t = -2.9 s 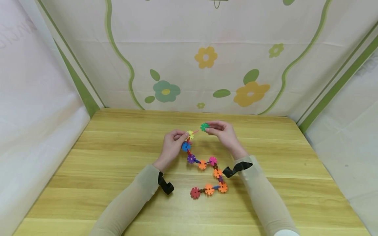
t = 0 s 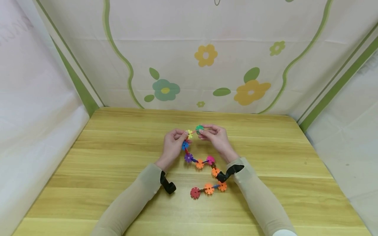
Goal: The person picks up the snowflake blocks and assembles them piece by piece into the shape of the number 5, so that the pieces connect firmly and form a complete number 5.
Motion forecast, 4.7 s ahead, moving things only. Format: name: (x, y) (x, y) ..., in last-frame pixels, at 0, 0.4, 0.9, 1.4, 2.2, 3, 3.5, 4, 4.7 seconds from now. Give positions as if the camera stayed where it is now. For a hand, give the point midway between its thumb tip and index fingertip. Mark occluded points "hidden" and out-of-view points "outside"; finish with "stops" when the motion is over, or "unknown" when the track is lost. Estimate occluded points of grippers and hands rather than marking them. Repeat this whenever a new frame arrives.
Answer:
multicolored snowflake block chain: (200, 164) (198, 162) (193, 151) (191, 146) (191, 150) (193, 150) (195, 148) (196, 143) (195, 140)
green snowflake block: (200, 129) (201, 127) (198, 118) (196, 115) (194, 121) (197, 131) (200, 134) (202, 136) hidden
left hand: (187, 134) (187, 130) (184, 118) (182, 115) (181, 122) (183, 130) (186, 134) (187, 134) (197, 133)
right hand: (200, 129) (201, 126) (207, 135) (209, 160) (205, 171) (207, 156) (207, 144) (208, 136) (206, 130)

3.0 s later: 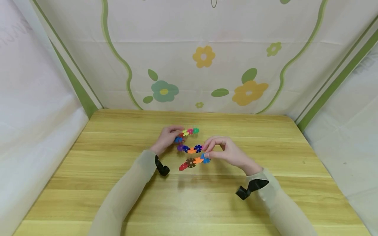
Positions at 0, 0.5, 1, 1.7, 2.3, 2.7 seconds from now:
multicolored snowflake block chain: (192, 151) (194, 148) (195, 143) (194, 140) stops
green snowflake block: (196, 131) (198, 134) (201, 136) hidden hidden (206, 146)
left hand: (182, 130) (185, 135) (186, 135) (195, 133) (194, 127) (187, 117)
right hand: (206, 156) (205, 144) (207, 136) (205, 130) (203, 122) (202, 129)

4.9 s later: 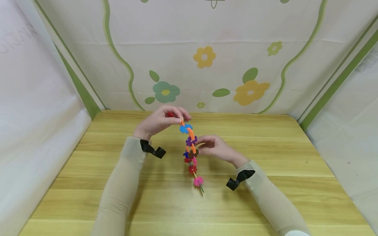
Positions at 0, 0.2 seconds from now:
right hand: (195, 148) (198, 141)

